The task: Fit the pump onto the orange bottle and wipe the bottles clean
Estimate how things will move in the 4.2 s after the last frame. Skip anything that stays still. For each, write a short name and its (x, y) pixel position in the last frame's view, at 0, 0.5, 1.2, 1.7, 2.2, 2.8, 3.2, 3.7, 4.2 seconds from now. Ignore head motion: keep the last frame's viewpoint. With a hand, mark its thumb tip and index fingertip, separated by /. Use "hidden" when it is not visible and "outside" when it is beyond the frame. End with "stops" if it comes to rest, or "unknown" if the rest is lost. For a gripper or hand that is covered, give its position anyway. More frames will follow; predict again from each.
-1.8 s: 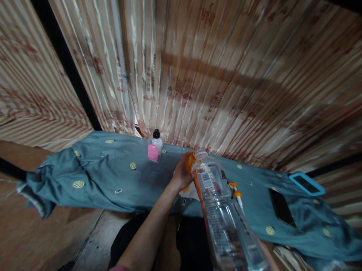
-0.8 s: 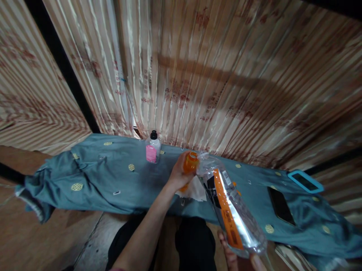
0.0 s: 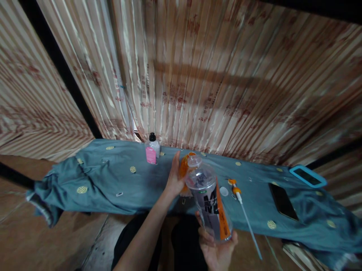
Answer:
large clear plastic bottle: (207, 199) (180, 198) (153, 181) (146, 165) (147, 166) stops
orange bottle: (184, 167) (191, 174) (191, 174) (191, 174) (191, 174) (191, 168) (192, 165) stops
orange pump with tube: (238, 195) (238, 195) (238, 195) (238, 195) (238, 195) (238, 195) (238, 195) (238, 191) (285, 232)
left hand: (191, 170)/(181, 152) (179, 218)/(176, 195) (163, 194)/(151, 188) (156, 176)/(145, 170) unknown
right hand: (233, 229)/(209, 213) (206, 220)/(184, 216) (175, 201)/(158, 206) (174, 205)/(161, 207) (182, 210)/(169, 207) (208, 200)/(211, 195) (219, 191)/(227, 185) (234, 192)/(238, 192) (283, 223)/(273, 226)

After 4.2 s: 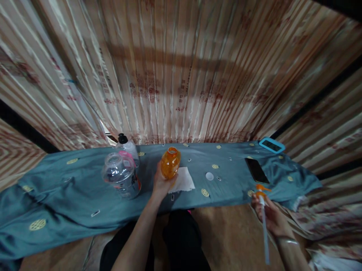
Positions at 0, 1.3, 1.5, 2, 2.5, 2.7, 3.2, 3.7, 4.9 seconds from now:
orange pump with tube: (261, 199) (213, 108) (183, 124) (174, 148) stops
right hand: (259, 191)/(252, 196) (216, 106)/(210, 106) (183, 130)/(182, 123) (170, 157)/(169, 150) (170, 158)/(168, 151) (170, 157)/(168, 152) (169, 161)/(168, 148) (170, 159)/(172, 155) (168, 159)/(172, 148)

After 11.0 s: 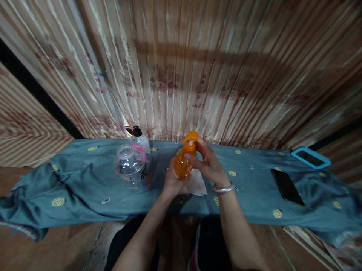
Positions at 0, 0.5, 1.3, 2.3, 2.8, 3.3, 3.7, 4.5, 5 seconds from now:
white tissue: (196, 184) (196, 184) (196, 184) (196, 184) (196, 184) (190, 199) (188, 207) (195, 163) (180, 153)
right hand: (185, 155)/(187, 143) (184, 154)/(187, 145) (181, 154)/(189, 144) (182, 151)/(185, 147) (192, 162)/(194, 156) (184, 186)/(186, 185) (181, 191)/(185, 195) (207, 155)/(199, 147) (189, 148)/(186, 146)

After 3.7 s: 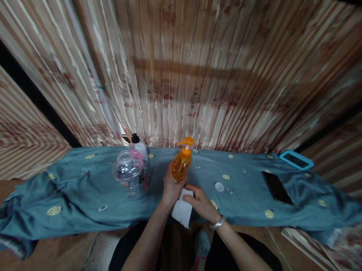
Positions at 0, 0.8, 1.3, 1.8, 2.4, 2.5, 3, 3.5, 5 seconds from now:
orange bottle: (181, 166) (177, 169) (178, 175) (180, 170) (177, 173) (177, 173) (182, 166) (182, 168) (181, 171)
white tissue: (183, 209) (188, 165) (173, 157) (188, 157) (178, 160) (179, 162) (183, 176) (187, 179) (190, 173)
left hand: (187, 177)/(178, 163) (188, 177)/(177, 163) (187, 179)/(178, 165) (186, 180)/(177, 164) (186, 176)/(180, 167) (186, 176)/(182, 168) (190, 187)/(187, 171) (188, 183)/(176, 163) (183, 188)/(172, 170)
right hand: (177, 194)/(181, 198) (198, 158)/(191, 152) (183, 153)/(181, 151) (189, 142)/(182, 148) (178, 164)/(182, 155) (178, 165)/(184, 155) (179, 181)/(186, 165) (181, 183)/(183, 170) (179, 171)/(187, 165)

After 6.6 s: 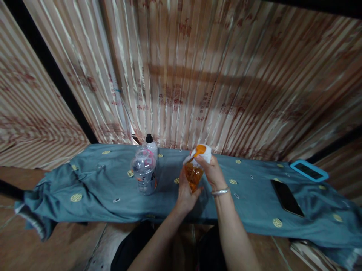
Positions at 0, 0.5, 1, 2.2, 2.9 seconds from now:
left hand: (201, 187)/(186, 166) (199, 184)/(188, 164) (197, 183)/(186, 162) (189, 180)/(183, 163) (191, 181)/(187, 166)
right hand: (194, 153)/(192, 155) (199, 155)/(196, 152) (187, 159)/(186, 159) (190, 164)/(193, 162) unknown

